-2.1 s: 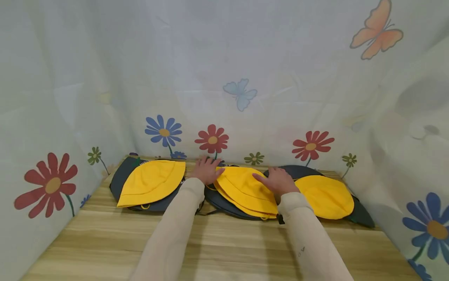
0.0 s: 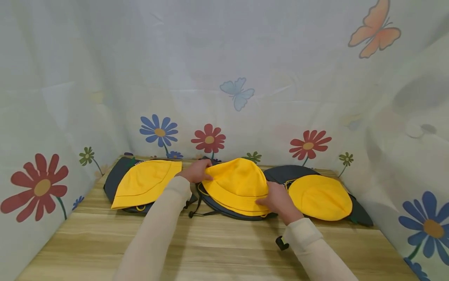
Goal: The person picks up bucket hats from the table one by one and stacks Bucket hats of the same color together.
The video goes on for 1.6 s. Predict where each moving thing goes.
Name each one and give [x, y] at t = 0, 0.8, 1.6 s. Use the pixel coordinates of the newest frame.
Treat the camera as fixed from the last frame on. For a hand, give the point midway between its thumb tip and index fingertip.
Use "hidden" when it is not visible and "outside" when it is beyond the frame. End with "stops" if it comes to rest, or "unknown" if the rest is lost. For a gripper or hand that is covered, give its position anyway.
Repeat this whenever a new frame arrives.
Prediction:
yellow bucket hat with green sprout: [236, 186] [241, 171] [240, 139]
left hand: [217, 173] [215, 168] [207, 141]
right hand: [262, 193] [272, 180] [277, 147]

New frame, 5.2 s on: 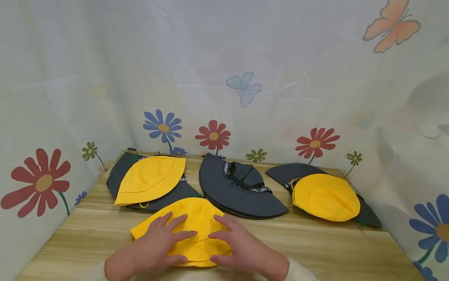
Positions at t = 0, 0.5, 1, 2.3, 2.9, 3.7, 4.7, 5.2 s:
yellow bucket hat with green sprout: [326, 197] [326, 197] [326, 197] [326, 197] [326, 197] [328, 195] [334, 173] [333, 172]
left hand: [197, 244] [201, 251] [201, 252] [207, 241] [207, 243] unknown
right hand: [213, 245] [211, 262] [211, 262] [261, 204] [291, 198] [304, 200] [340, 164] [343, 152]

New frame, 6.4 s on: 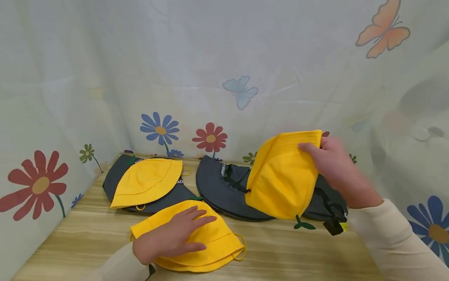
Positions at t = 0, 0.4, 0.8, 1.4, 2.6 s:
yellow bucket hat with green sprout: [283, 175] [265, 172] [261, 171] [259, 170] hidden
left hand: [216, 230] [234, 211] [239, 197] [231, 180] unknown
right hand: [298, 144] [285, 138] [282, 139] [289, 146] unknown

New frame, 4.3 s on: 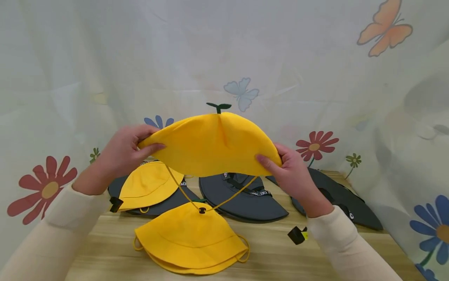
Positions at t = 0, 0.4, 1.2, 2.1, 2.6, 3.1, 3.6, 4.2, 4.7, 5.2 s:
yellow bucket hat with green sprout: hidden [199, 186] [192, 231] stops
yellow bucket hat with green sprout: [150, 184] [150, 184] [150, 184] [150, 184] [150, 184] [150, 184] [150, 184] [153, 185] [156, 181] [162, 176]

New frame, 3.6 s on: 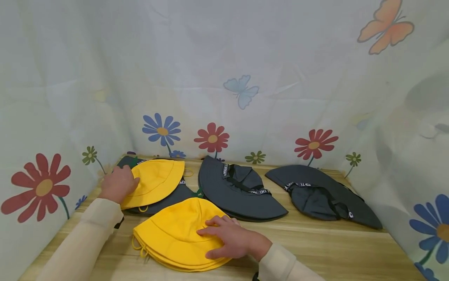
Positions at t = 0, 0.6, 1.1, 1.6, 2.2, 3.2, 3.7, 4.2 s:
yellow bucket hat with green sprout: [152, 182] [153, 183] [156, 179] [163, 173] [181, 143] [217, 131] [227, 143] hidden
left hand: [140, 179] [142, 194] [143, 181] [155, 173] [169, 148] [192, 139] [199, 151] unknown

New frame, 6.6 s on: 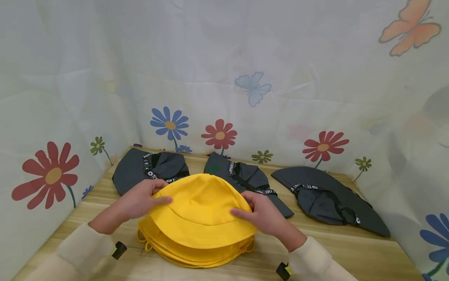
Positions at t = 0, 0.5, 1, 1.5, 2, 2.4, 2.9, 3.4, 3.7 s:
yellow bucket hat with green sprout: [203, 209] [199, 227] stops
left hand: [179, 196] [176, 210] [212, 228] unknown
right hand: [236, 206] [232, 214] [214, 237] [216, 236] [216, 235] [227, 220] [264, 188] [266, 189] [267, 193]

